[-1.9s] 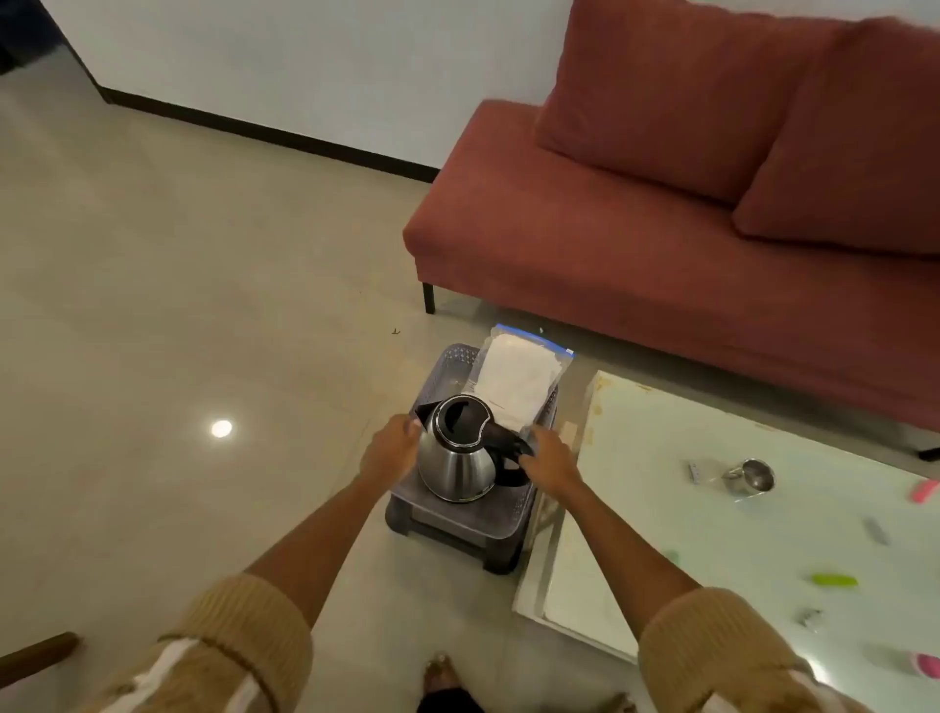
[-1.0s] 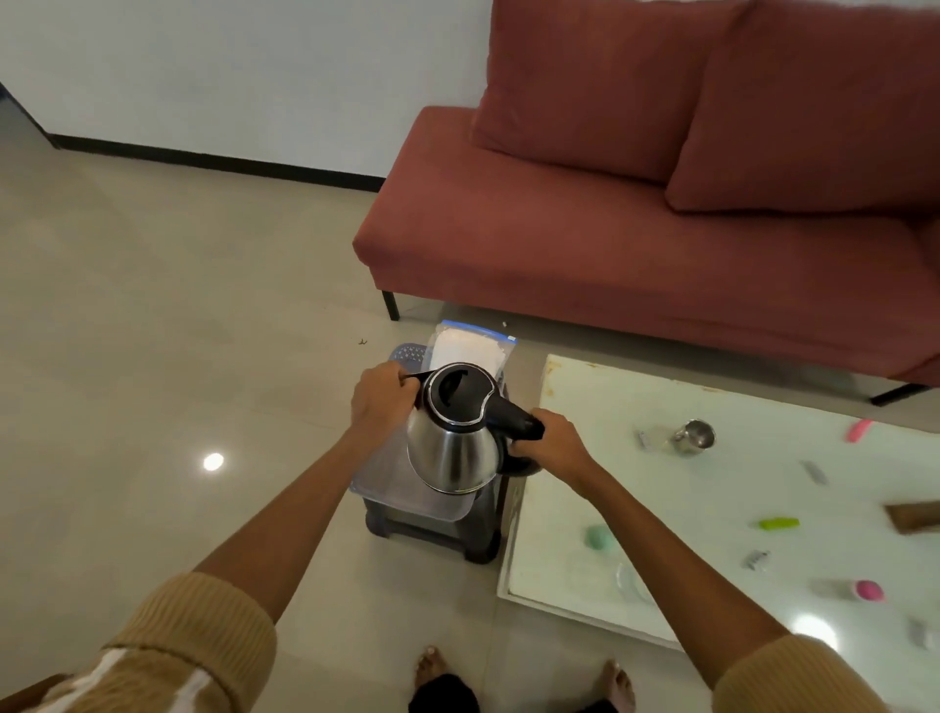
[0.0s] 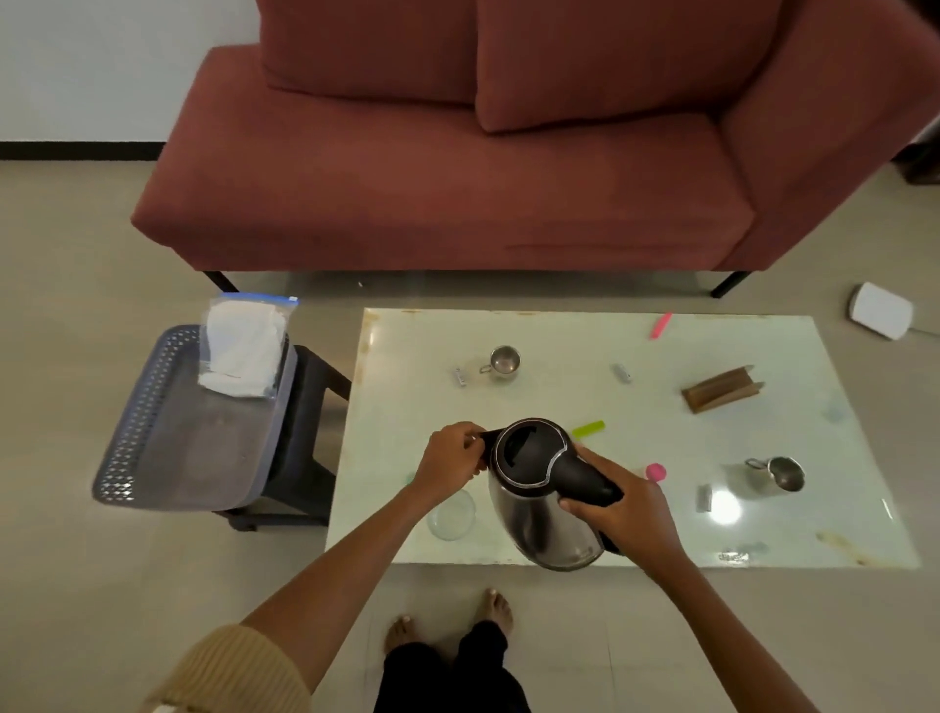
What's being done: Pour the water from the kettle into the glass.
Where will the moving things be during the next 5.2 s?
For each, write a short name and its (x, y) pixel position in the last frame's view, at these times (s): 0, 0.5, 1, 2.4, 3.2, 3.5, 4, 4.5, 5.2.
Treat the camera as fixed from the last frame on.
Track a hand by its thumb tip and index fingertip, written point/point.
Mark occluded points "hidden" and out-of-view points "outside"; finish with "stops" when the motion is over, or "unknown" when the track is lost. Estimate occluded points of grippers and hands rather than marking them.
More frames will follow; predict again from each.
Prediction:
steel electric kettle with black handle: (546, 490) (541, 522) (518, 534) (498, 535) stops
left hand: (473, 443)/(488, 444) (455, 519)/(441, 475) (457, 540)/(434, 481) stops
right hand: (560, 506)/(573, 445) (550, 535)/(561, 486) (529, 549)/(532, 498) (504, 542)/(501, 496) (499, 534)/(496, 491) stops

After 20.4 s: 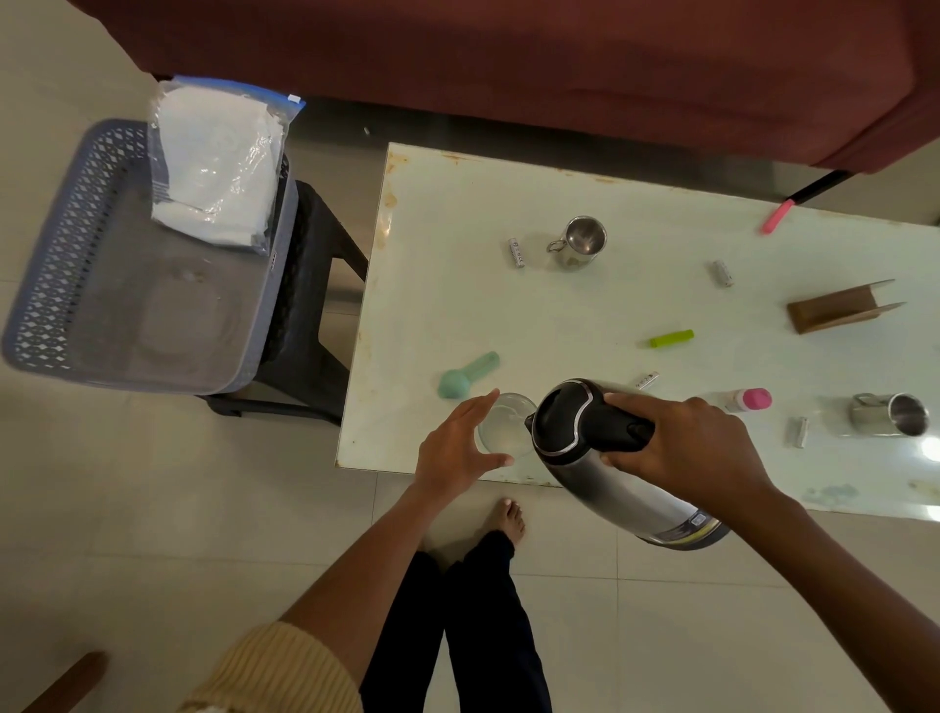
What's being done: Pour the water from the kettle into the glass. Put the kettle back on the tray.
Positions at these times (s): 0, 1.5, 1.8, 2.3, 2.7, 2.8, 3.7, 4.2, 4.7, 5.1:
steel electric kettle with black handle: (609, 465) (611, 464) (609, 464) (610, 463) (613, 466) (612, 465) (616, 467) (656, 460) (595, 420) (296, 321)
left hand: (518, 459)/(497, 386) (516, 461)/(495, 388) (516, 460)/(494, 387) (516, 458)/(494, 387) (514, 457)/(491, 386) (514, 457)/(490, 385) (511, 453)/(490, 385) (548, 374)/(545, 405) (442, 352)/(436, 401) (84, 234)/(56, 284)
right hand: (601, 452)/(599, 394) (599, 448)/(599, 392) (601, 448)/(598, 391) (602, 445)/(597, 387) (601, 445)/(597, 387) (600, 443)/(596, 386) (608, 441)/(604, 390) (698, 480)/(706, 387) (702, 467)/(709, 339) (328, 326)/(389, 249)

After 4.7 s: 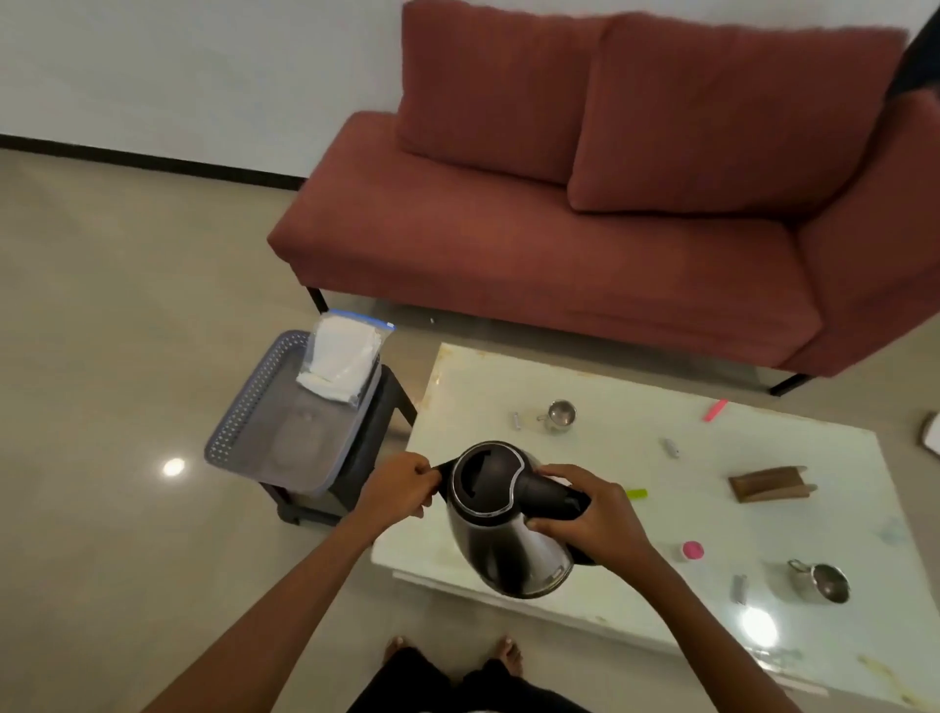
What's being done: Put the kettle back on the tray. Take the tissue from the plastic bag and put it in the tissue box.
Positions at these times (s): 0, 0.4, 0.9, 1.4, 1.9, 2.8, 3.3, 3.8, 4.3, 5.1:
steel electric kettle with black handle: (508, 516) (375, 451) (259, 407) (269, 418) stops
clear zip bag of white tissues: (344, 357) (344, 357) (344, 357) (344, 357) (342, 355) (343, 299) (449, 392) (520, 424) (512, 484) (589, 425)
left hand: (436, 471)/(429, 493) (308, 409)/(299, 428) (197, 377)/(193, 390) (214, 394)/(217, 406) (231, 341)/(235, 342) (262, 324)/(268, 319) (388, 375)/(396, 371) (504, 421)/(482, 358) (531, 401)/(533, 392) (544, 339)/(550, 340)
right hand: (527, 528)/(533, 474) (390, 453)/(417, 427) (274, 414)/(290, 392) (287, 426)/(299, 403) (343, 341)/(347, 340) (332, 282)/(321, 268) (494, 336)/(489, 335) (563, 412)/(556, 403) (533, 417)/(527, 411) (692, 407)/(674, 398)

